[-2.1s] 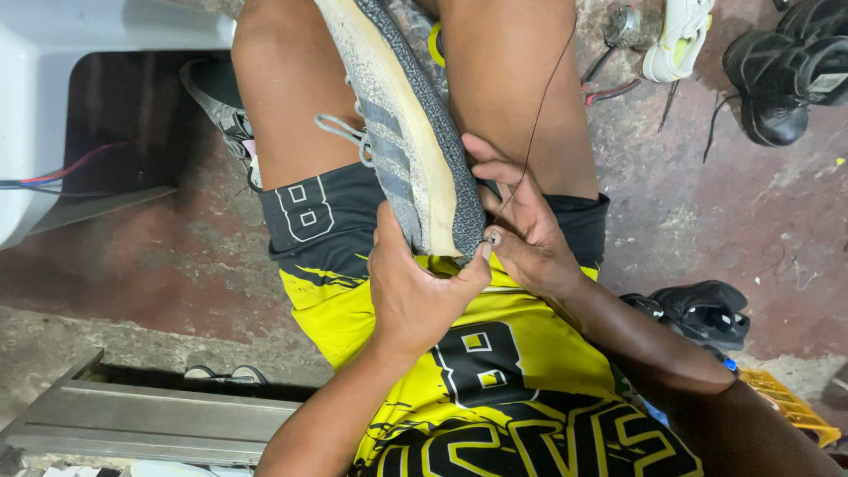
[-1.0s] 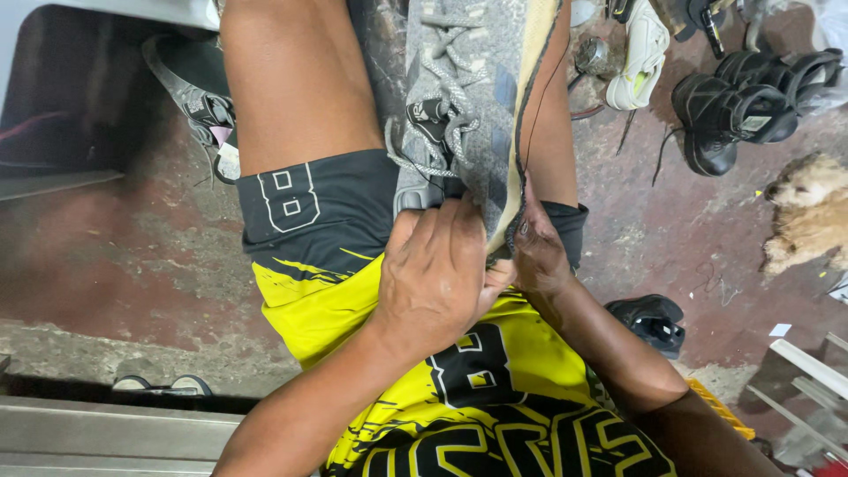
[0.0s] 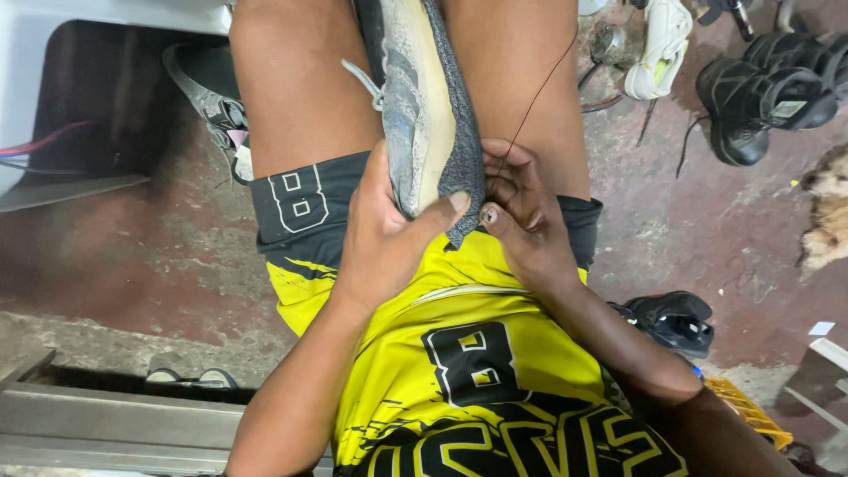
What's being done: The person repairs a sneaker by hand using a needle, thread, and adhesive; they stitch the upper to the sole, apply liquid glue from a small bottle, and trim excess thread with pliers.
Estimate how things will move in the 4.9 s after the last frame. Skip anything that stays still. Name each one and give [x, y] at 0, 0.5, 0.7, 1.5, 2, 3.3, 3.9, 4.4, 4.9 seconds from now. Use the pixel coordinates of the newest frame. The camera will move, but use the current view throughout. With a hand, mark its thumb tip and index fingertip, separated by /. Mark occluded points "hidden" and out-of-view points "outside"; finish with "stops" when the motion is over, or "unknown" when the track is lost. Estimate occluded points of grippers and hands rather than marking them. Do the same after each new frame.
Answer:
grey knit sneaker with cream midsole: [427, 106] [428, 113] [433, 117] [439, 114] [443, 116] [440, 112] [444, 110] [406, 29] outside
left hand: [461, 202]/[428, 136] [469, 206]/[438, 140] [478, 213]/[443, 149] [490, 204]/[450, 156] [489, 203]/[452, 152] [491, 187]/[454, 152] [479, 177]/[446, 131] [420, 121]/[363, 51] [410, 40]/outside
right hand: [480, 210]/[487, 147] [481, 201]/[489, 147] [487, 199]/[487, 151] [494, 196]/[493, 147] [499, 217]/[497, 148] [492, 213]/[499, 142] [489, 209]/[502, 135] [602, 203]/[626, 151] [527, 172]/[548, 159]

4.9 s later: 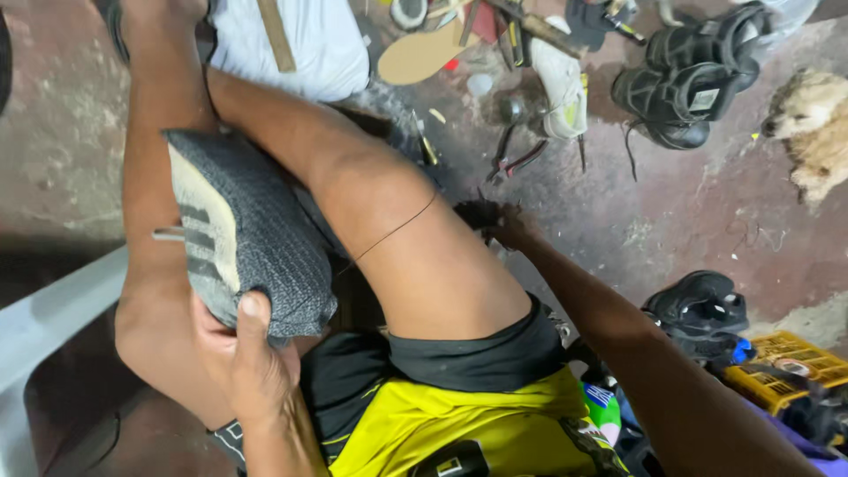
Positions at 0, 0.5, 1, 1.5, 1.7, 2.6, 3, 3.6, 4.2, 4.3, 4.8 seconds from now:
grey knit sneaker with cream midsole: [245, 232] [259, 221] [253, 232] [264, 238] [287, 258] [293, 280] [294, 274] [298, 277] [297, 275] [298, 272] [291, 270]
stitching awl needle: hidden hidden hidden hidden [506, 155] [440, 341] [426, 341] [431, 339] [424, 338] [426, 336] [418, 325]
left hand: [251, 308]/[222, 261] [275, 275]/[251, 245] [272, 295]/[244, 259] [285, 292]/[264, 251] [312, 307]/[291, 270] [363, 314]/[328, 292] [364, 311]/[336, 287] [367, 310]/[335, 286] [373, 309]/[334, 283] [375, 309]/[335, 284] [375, 309]/[340, 290]
right hand: [479, 226]/[494, 204] [448, 193]/[464, 175] [427, 152]/[436, 150] [444, 125]/[441, 129] [507, 151]/[497, 155] [436, 339]/[403, 323] [434, 339]/[402, 321] [434, 339]/[403, 323] [435, 339]/[401, 322] [437, 334]/[403, 319] [430, 334]/[420, 322]

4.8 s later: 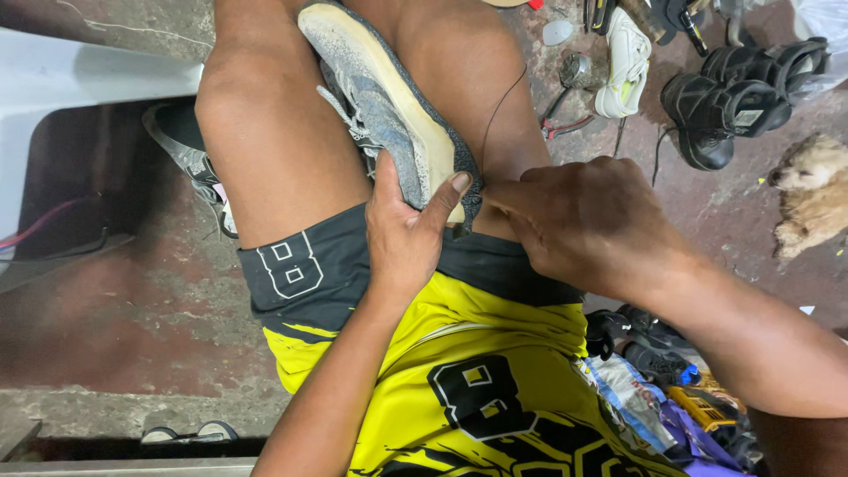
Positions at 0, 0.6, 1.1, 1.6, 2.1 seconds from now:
grey knit sneaker with cream midsole: [392, 106] [387, 108] [394, 117] [385, 125] [391, 127]
stitching awl needle: [501, 204] [497, 213] [495, 221] [518, 226] hidden
left hand: [463, 175]/[424, 152] [465, 183]/[425, 165] [474, 194]/[425, 181] [478, 198]/[428, 190] [476, 194]/[426, 181]
right hand: [509, 216]/[504, 202] [512, 226]/[495, 210] [513, 226]/[490, 206] [509, 227]/[493, 211] [498, 227]/[486, 213]

